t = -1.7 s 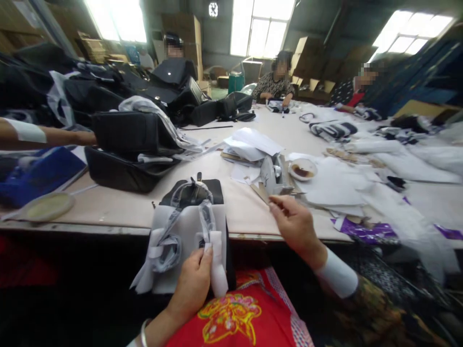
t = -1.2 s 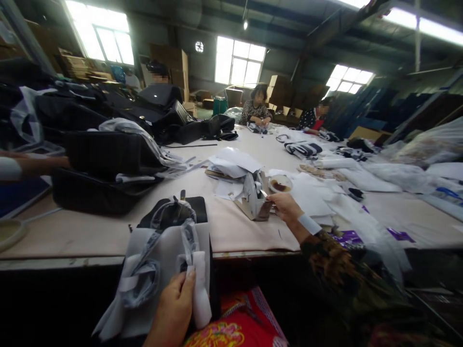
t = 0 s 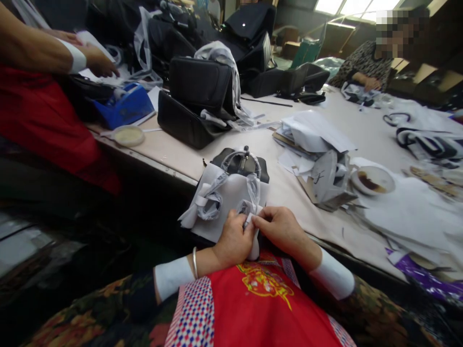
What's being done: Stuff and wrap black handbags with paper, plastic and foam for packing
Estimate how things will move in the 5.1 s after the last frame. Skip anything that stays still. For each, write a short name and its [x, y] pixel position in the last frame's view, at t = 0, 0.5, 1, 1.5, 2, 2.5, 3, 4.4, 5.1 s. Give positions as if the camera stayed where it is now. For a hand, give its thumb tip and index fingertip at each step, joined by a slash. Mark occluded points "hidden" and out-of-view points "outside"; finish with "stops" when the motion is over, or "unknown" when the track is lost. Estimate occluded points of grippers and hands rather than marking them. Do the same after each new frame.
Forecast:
right hand: [254, 218]/[257, 228] [262, 227]/[252, 213] [255, 251]/[248, 212] [256, 254]/[255, 219] [264, 249]/[259, 223] [254, 248]/[246, 213] [263, 250]/[254, 218] [263, 220]/[263, 233] [261, 223]/[267, 236]

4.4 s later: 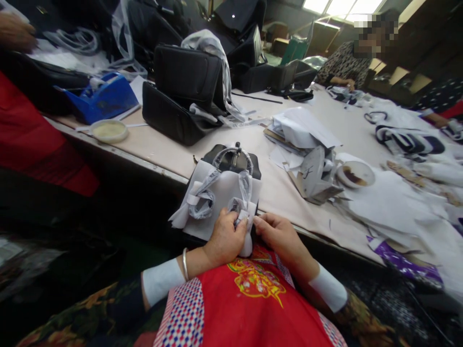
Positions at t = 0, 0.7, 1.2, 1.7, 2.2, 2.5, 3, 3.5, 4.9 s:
left hand: [244, 219]/[245, 224] [246, 219]/[248, 228] [248, 222]/[248, 224] [248, 217]/[247, 227] [253, 220]/[247, 236] [239, 217]/[240, 207] [242, 218]/[233, 201] [249, 211]/[245, 214] [252, 221]/[245, 213]
right hand: [256, 217]/[256, 230] [254, 220]/[261, 232] [255, 221]/[251, 226] [253, 223]/[250, 228] [254, 222]/[250, 229] [257, 222]/[251, 224] [256, 231]/[250, 220] [251, 243]/[248, 238] [251, 206]/[248, 211]

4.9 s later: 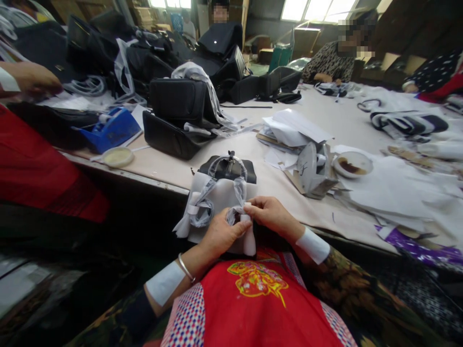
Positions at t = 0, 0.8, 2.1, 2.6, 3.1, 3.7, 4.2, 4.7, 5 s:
black handbag: [224, 201] [223, 202] [190, 178] [264, 185] [263, 196] [252, 207] [250, 208] [246, 199] [251, 188]
coiled strap with white foam wrap: [242, 219] [238, 220] [237, 190] hidden hidden hidden hidden hidden hidden
left hand: [249, 221]/[243, 214] [211, 214]/[207, 203] [200, 123]/[209, 126] [328, 228]/[309, 218] [231, 166]/[237, 174] [230, 163]/[224, 173] [219, 176]/[215, 170] [258, 209]/[271, 179] [259, 208]/[267, 183]
right hand: [245, 206]/[244, 211] [255, 221]/[258, 220] [238, 187]/[221, 195] unknown

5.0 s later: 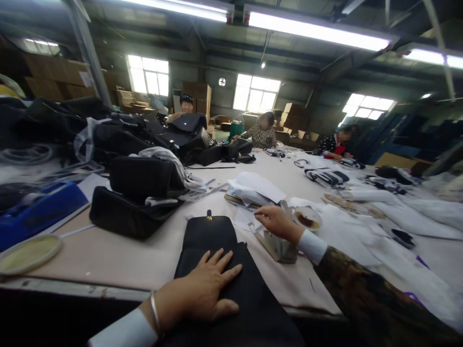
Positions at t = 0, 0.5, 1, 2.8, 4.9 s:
black handbag: [224, 284] [212, 266] [209, 258] [206, 254] [218, 265]
thin white tissue sheet: hidden hidden [242, 193] [230, 196] [214, 199]
left hand: [237, 315]/[242, 266] [232, 308]/[239, 262] [229, 291]/[239, 261] [225, 274]/[236, 259] [195, 195]/[196, 196]
right hand: [257, 218]/[253, 216] [244, 194]/[243, 192] [231, 180]/[234, 181] [215, 183]/[218, 184] unknown

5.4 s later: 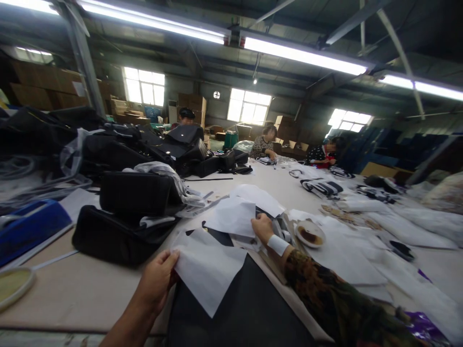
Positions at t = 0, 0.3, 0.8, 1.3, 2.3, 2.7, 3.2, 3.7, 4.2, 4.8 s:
thin white tissue sheet: [208, 268] [206, 272] [197, 267] [201, 270] [211, 286] [214, 302] outside [227, 289] [230, 288] [227, 291]
folded white paper: [259, 199] [255, 196] [257, 200] [237, 201] [246, 201] stops
left hand: [182, 252]/[180, 253] [180, 264]/[178, 262] [174, 269]/[173, 264] [177, 268]/[174, 263] [186, 278]/[184, 273] [195, 267]/[190, 263] [237, 271]/[239, 254] [193, 270]/[193, 257] [228, 280]/[230, 269] [237, 296]/[231, 264]
right hand: [251, 216]/[253, 214] [270, 208]/[270, 201] [269, 206]/[272, 203] [257, 212]/[248, 204] [249, 288]/[240, 289] [264, 336]/[257, 345] [244, 273]/[232, 245] [241, 248]/[240, 246] [233, 247]/[231, 235] [230, 286]/[226, 265]

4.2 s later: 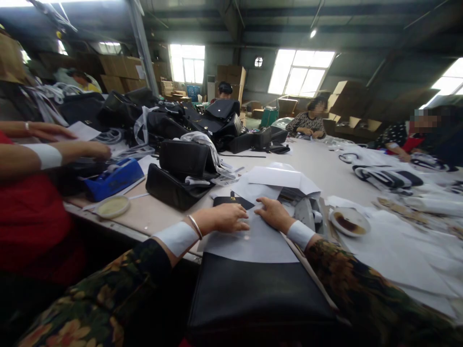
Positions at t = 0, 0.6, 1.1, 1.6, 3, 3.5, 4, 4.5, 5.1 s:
white foam rod: hidden hidden hidden hidden hidden hidden outside [246, 203] [230, 215]
left hand: [248, 230]/[251, 224] [255, 244]/[253, 223] stops
right hand: [257, 211]/[256, 201] [250, 237]/[248, 222] [263, 215]/[267, 218] [253, 231]/[247, 217] outside outside outside [282, 221]/[276, 213] [257, 219]/[250, 218]

